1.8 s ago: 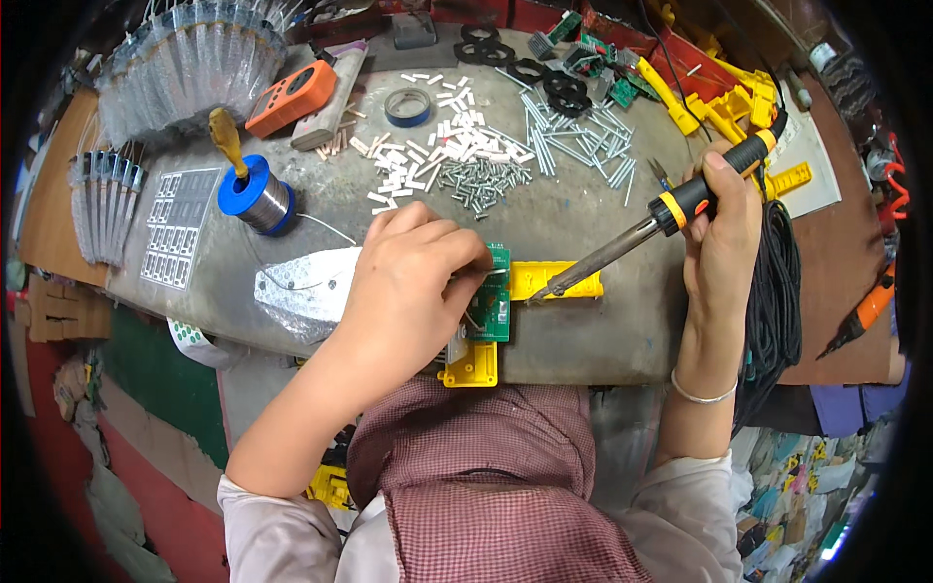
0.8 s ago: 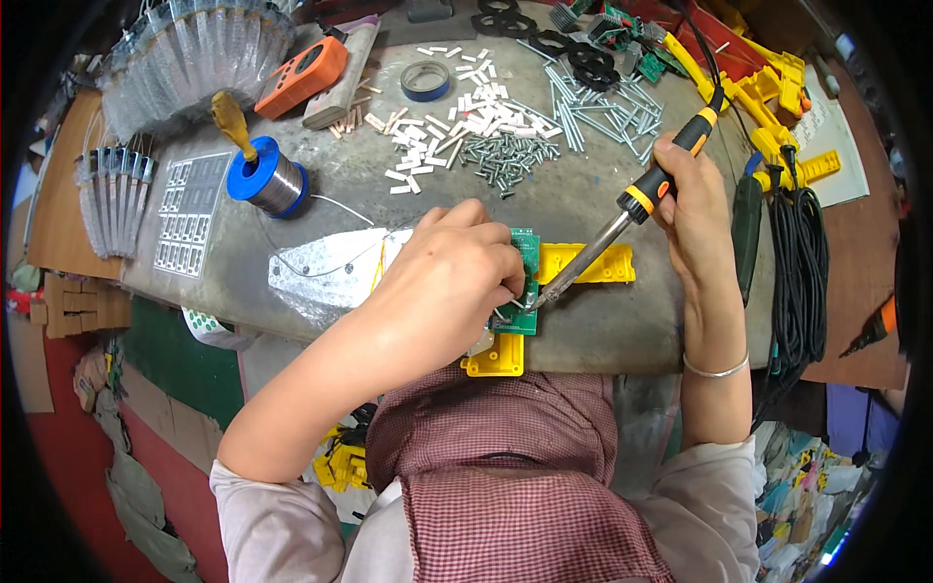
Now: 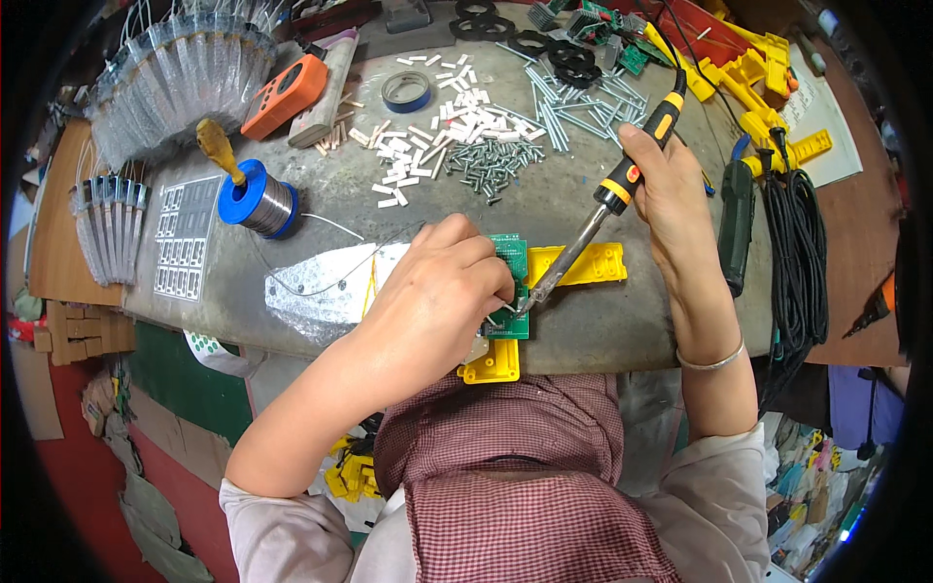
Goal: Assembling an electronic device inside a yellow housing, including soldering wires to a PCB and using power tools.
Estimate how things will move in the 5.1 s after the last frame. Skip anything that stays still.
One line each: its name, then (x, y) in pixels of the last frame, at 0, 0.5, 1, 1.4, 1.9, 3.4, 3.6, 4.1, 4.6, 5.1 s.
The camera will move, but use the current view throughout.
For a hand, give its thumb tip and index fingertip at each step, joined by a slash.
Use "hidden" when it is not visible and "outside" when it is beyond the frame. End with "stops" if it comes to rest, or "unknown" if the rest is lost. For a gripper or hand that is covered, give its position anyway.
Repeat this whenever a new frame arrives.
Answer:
black and yellow soldering iron: (615, 194) (620, 194) (651, 192) (642, 195) (655, 195) outside stops
coiled black power cord: (784, 251) (784, 251) (784, 251) (784, 251) (784, 251) (784, 251) (784, 251) (848, 186) (730, 77) (594, 88)
yellow housing with bubble-wrapped blade: (496, 283) (496, 283) (496, 283) (496, 283) (496, 283) (477, 268) (475, 277) stops
right hand: (621, 123)/(628, 143) (631, 122)/(637, 145) (666, 120)/(672, 143) (658, 126)/(661, 149) (675, 122)/(676, 143) (453, 48)/(446, 14) (734, 159)/(740, 135) (865, 193)/(847, 198) (743, 61)/(710, 61) (413, 188)/(414, 222)

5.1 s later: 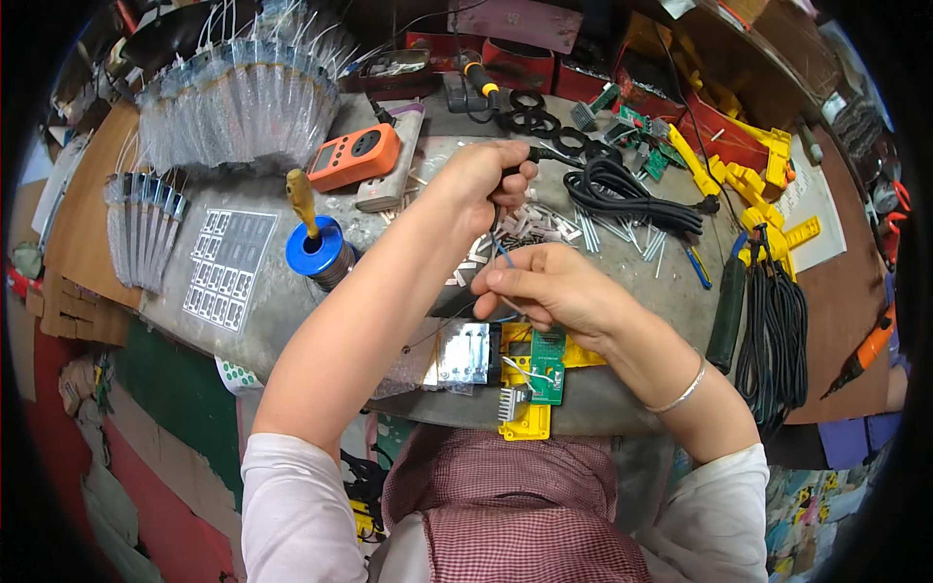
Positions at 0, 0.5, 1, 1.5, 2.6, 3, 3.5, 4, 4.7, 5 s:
black and yellow soldering iron: (487, 87) (487, 87) (487, 87) (487, 87) (487, 87) (487, 87) (487, 87) (495, 91) (466, 118) (386, 152)
coiled black power cord: (624, 197) (608, 190) (598, 185) (606, 195) (590, 194) (586, 198) (443, 177) stops
blue and yellow wire cutters: (695, 262) (695, 262) (702, 260) (709, 259) (498, 254) (628, 249) (647, 299) (647, 299) (647, 299) hidden
blue spool of solder wire: (322, 255) (322, 255) (322, 255) (322, 255) (322, 255) (322, 255) (322, 255) (325, 253) (281, 228) (287, 225)
left hand: (525, 148)/(534, 152) (518, 280)/(527, 245) (455, 272)/(453, 272) (476, 254)/(475, 259) (484, 249)/(486, 246) (481, 281)/(489, 267) (465, 332)/(453, 316) (379, 278)/(378, 274) (347, 243)/(352, 231) (362, 226)/(363, 218)
right hand: (483, 276)/(475, 301) (518, 284)/(529, 309) (640, 236)/(640, 241) (702, 267)/(702, 256) (503, 238)/(509, 279) (632, 244)/(634, 258) (636, 244)/(635, 223) (486, 101)/(474, 67) (526, 77)/(525, 91) (441, 110)/(454, 124)

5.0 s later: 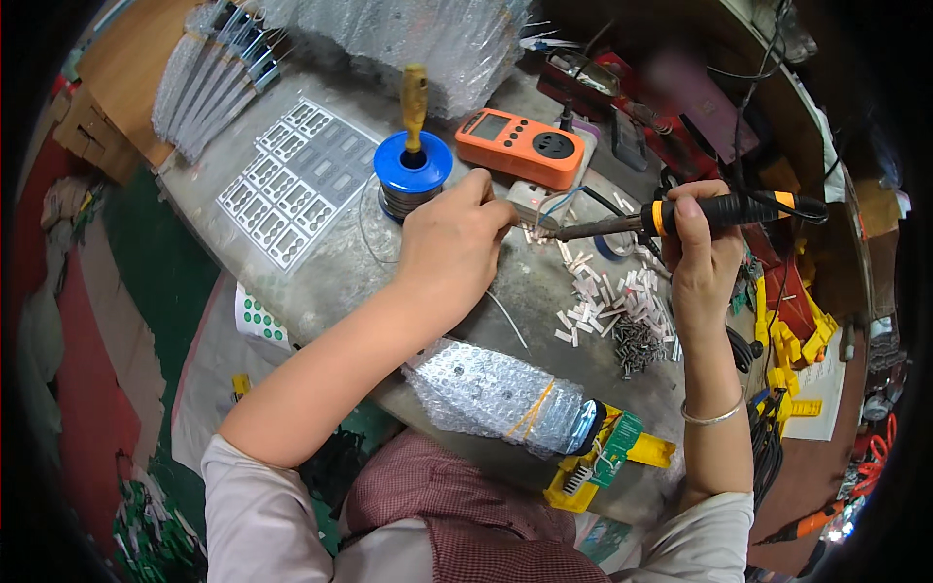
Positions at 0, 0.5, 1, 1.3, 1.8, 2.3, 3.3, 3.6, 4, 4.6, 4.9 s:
black and yellow soldering iron: (659, 219) (611, 203) (605, 194) (599, 191) (605, 189) (617, 201) (602, 201) (635, 208) (771, 315) (787, 416) (760, 437)
coiled black power cord: (729, 335) (729, 335) (729, 335) (729, 335) (729, 335) (729, 335) (729, 335) (729, 335) (712, 294) (751, 352) (739, 350)
left hand: (500, 227)/(507, 220) (493, 224)/(509, 213) (491, 228)/(508, 211) (493, 230)/(509, 213) (496, 230)/(513, 213) (500, 231)/(506, 220) (499, 231)/(507, 218) (473, 238)/(477, 226) (536, 206)/(531, 195) (624, 343)/(635, 324) (627, 418)/(628, 403)
right hand: (684, 192)/(672, 203) (670, 176)/(661, 188) (672, 174)/(660, 181) (666, 172)/(659, 186) (668, 173)/(661, 188) (674, 184)/(668, 196) (672, 181)/(662, 189) (689, 190)/(680, 202) (783, 286)/(768, 290) (783, 379)/(770, 375) (758, 393)/(735, 393)

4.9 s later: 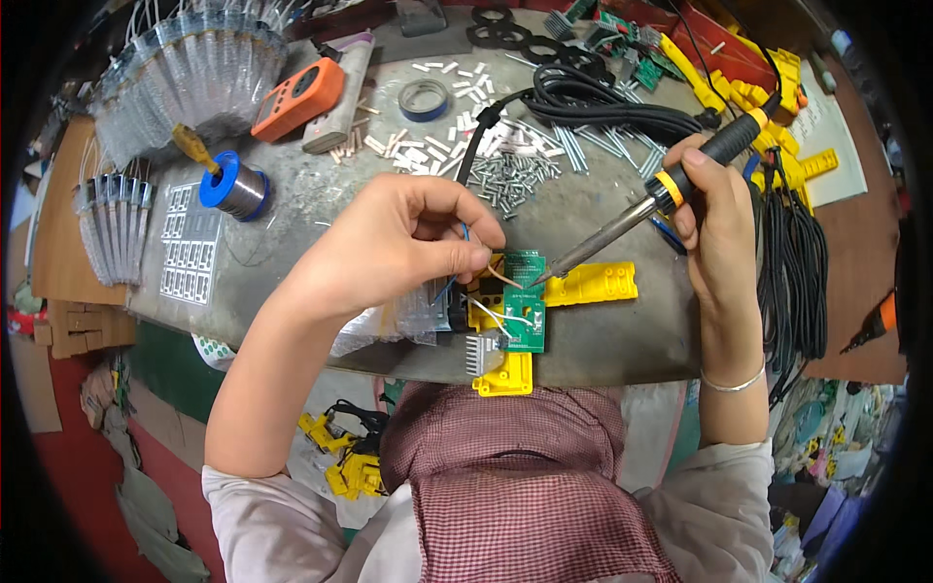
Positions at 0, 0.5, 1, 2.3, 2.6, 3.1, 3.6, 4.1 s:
black and yellow soldering iron: (668, 189) (653, 213) (649, 220) (640, 232) (639, 239) (643, 238) (648, 237) (661, 231)
left hand: (490, 263)/(490, 246) (490, 274)/(505, 258) (493, 269)/(507, 256) (499, 302)/(498, 269) stops
right hand: (692, 146)/(666, 164) (672, 169)/(654, 187) (667, 181)/(646, 194) (656, 193)/(643, 204) (657, 205)/(646, 211) unknown

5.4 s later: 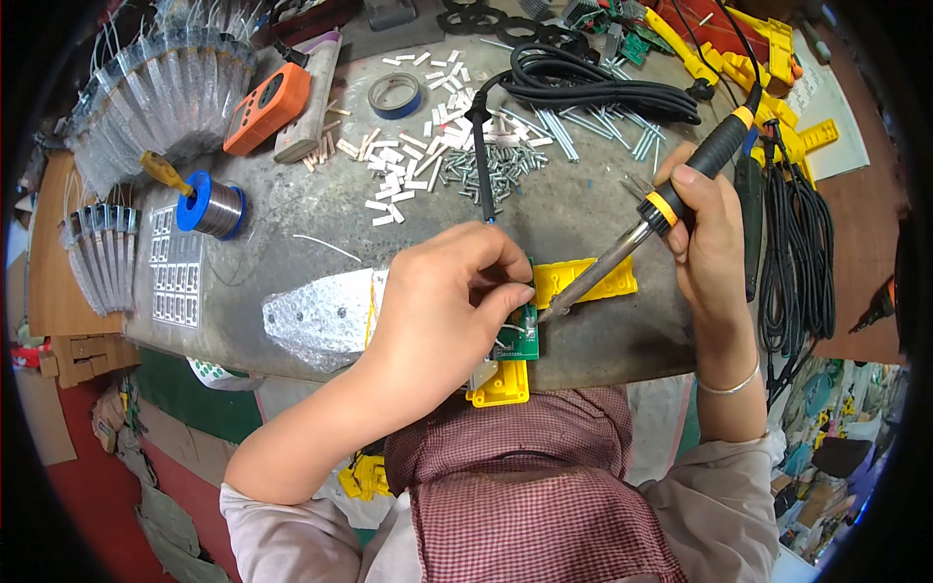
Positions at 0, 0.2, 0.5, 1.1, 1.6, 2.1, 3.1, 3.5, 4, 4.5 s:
black and yellow soldering iron: (660, 208) (657, 209) (652, 211) (651, 211) (663, 210) (675, 209) outside stops
coiled black power cord: (595, 85) (594, 84) (594, 84) (593, 85) (594, 85) (594, 85) (572, 88) (598, 82) (710, 172) (705, 164)
yellow housing with bubble-wrapped blade: (503, 300) (503, 300) (503, 300) (503, 300) (503, 300) (503, 300) (484, 303) (503, 294) (482, 302) (482, 302)
left hand: (517, 292)/(513, 278) (518, 294)/(514, 280) (515, 296)/(513, 279) (518, 300)/(516, 283) (514, 301)/(512, 287) (516, 299)/(513, 287) (528, 308)/(529, 298) (520, 294)/(516, 272) (467, 396)/(466, 352) (470, 386)/(471, 347)

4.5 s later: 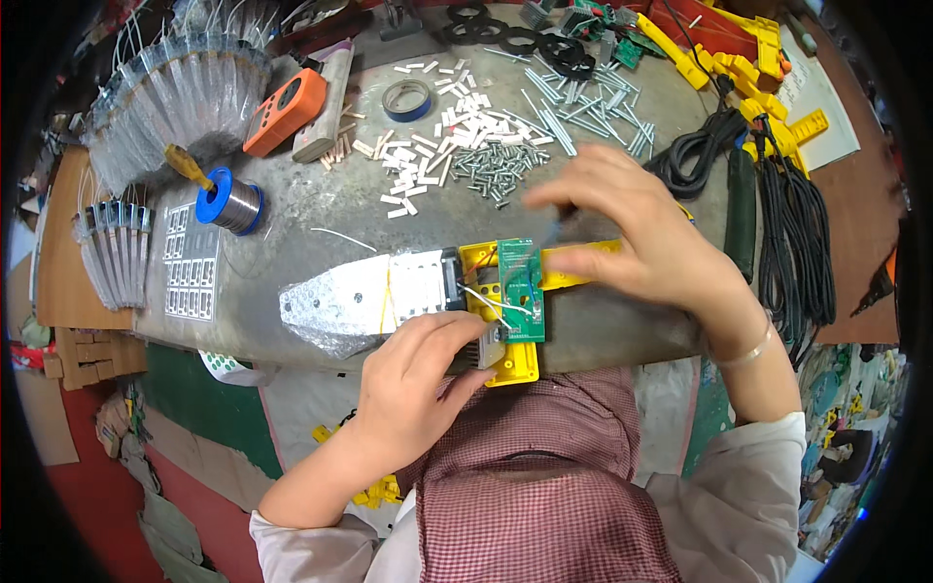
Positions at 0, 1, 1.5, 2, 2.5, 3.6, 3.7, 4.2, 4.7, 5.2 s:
dark green electric screwdriver: (741, 219) (741, 219) (741, 219) (741, 219) (741, 219) (741, 219) (741, 219) (741, 219) (731, 218) (819, 162)
green circuit board with heatsink: (520, 291) (510, 308) (506, 310) (504, 310) (495, 310) (495, 313) (495, 310) (493, 286) (493, 286) hidden
left hand: (479, 371)/(480, 328) (462, 298)/(459, 277) (457, 265)/(453, 256) (447, 321)/(435, 282) (449, 397)/(456, 341) (451, 388)/(459, 362) (450, 396)/(461, 359) (348, 229)/(347, 218) (363, 185)/(366, 170) (376, 222)/(374, 207)
right hand: (554, 255)/(546, 186) (523, 366)/(527, 295) (523, 363)/(531, 296) (521, 367)/(525, 299) (520, 366)/(516, 299) (528, 371)/(518, 303) (528, 368)/(515, 304) (744, 235)/(752, 207) (718, 220)/(751, 180) (814, 153)/(824, 136)

